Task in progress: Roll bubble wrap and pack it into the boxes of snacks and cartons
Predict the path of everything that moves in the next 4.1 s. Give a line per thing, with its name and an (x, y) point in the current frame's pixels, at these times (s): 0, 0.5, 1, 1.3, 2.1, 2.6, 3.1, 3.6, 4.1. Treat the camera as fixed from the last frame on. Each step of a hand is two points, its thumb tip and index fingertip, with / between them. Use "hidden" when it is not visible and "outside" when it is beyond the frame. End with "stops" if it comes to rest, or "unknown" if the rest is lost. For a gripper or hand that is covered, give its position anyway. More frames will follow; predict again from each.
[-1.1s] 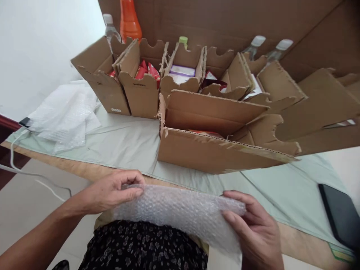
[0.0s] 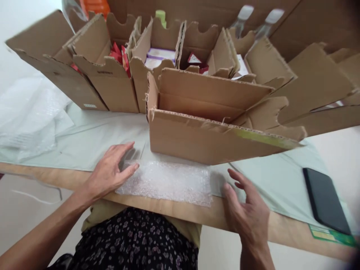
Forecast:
bubble wrap sheet: (169, 182) (173, 194) (177, 194) (178, 190) (113, 201) (100, 172) (105, 170) (110, 162) (107, 160)
left hand: (138, 162)/(136, 143) (136, 183)/(139, 175) (148, 176)/(154, 163) (142, 183)/(151, 177) (98, 204)/(101, 183) (86, 191)/(94, 173) (89, 203)/(89, 180) (100, 181)/(102, 167) (103, 178)/(110, 168)
right hand: (223, 179)/(226, 167) (222, 190)/(223, 189) (206, 195)/(204, 184) (211, 200)/(210, 188) (157, 179)/(148, 178) (118, 219)/(104, 202) (131, 189)/(123, 181) (120, 201)/(114, 190) (130, 176)/(123, 172)

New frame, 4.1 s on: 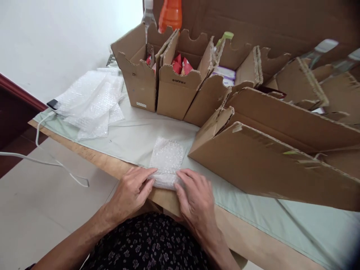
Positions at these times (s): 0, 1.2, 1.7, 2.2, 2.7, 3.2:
bubble wrap sheet: (167, 165) (161, 176) (208, 224) (218, 184) (225, 155) (232, 130)
cardboard box with snack bag: (281, 150) (281, 150) (281, 150) (281, 150) (285, 163) (284, 158)
left hand: (151, 178)/(158, 171) (163, 191)/(165, 173) (197, 219)/(211, 226) (226, 150)/(249, 135) (224, 154)/(247, 147) (216, 165)/(201, 124)
right hand: (179, 185)/(173, 179) (174, 183)/(167, 177) (215, 226)/(206, 217) unknown

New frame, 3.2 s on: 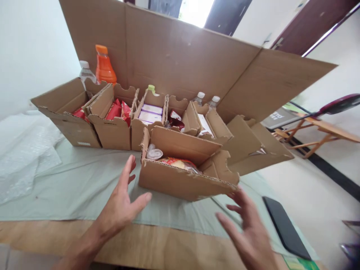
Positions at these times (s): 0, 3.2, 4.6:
cardboard box with snack bag: (186, 167) (238, 185) (241, 157)
left hand: (148, 186)/(132, 154) outside/(266, 252) (268, 225)/(263, 191)
right hand: (225, 203)/(239, 180) (271, 181)/(248, 165) (268, 188)/(265, 178)

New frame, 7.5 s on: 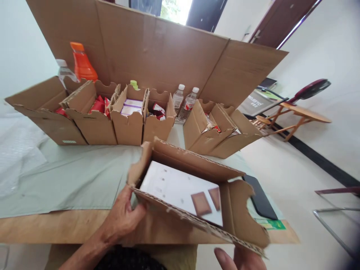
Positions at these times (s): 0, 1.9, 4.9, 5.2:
cardboard box with white carton: (188, 195) (131, 147) (142, 142) (142, 142)
right hand: (216, 242)/(223, 213) (179, 164)/(177, 161) (73, 215)/(78, 220) (75, 219)/(79, 223)

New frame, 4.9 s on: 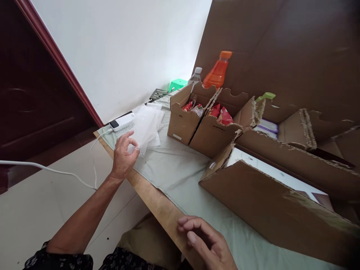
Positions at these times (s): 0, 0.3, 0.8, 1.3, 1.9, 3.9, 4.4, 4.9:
bubble wrap sheet: (142, 129) (141, 131) (141, 135) (140, 133) (142, 138) hidden hidden outside
bubble wrap sheet: hidden hidden hidden hidden hidden (129, 131) (136, 129) (143, 129)
left hand: (138, 146)/(135, 146) (143, 150)/(138, 155) (137, 150)/(136, 152) (133, 145)/(126, 147) (130, 144)/(127, 143) (135, 135)/(130, 129) (129, 127)/(126, 123) (137, 140)/(137, 128)

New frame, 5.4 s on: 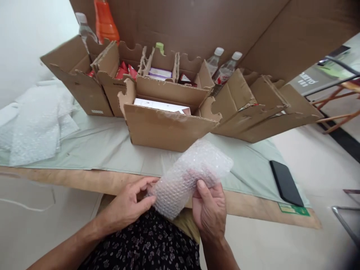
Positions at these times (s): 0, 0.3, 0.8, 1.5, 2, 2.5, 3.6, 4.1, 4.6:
bubble wrap sheet: (188, 176) (177, 176) (163, 171) (192, 203) (180, 189) (179, 193) (193, 201) (215, 198) (209, 187)
left hand: (156, 198)/(160, 178) (149, 167)/(148, 152) (149, 174)/(151, 165) (153, 175)/(153, 176) (168, 193)/(178, 184) (140, 203)/(164, 201) (163, 179)/(167, 181) (206, 205)/(225, 199) (207, 205)/(216, 208)
right hand: (199, 178)/(200, 165) (219, 193)/(218, 181) (200, 183)/(192, 180) (239, 180)/(239, 177) (205, 197)/(201, 185) (219, 217)/(212, 206) (221, 211)/(221, 201) (231, 224)/(231, 212) (232, 235)/(249, 220)

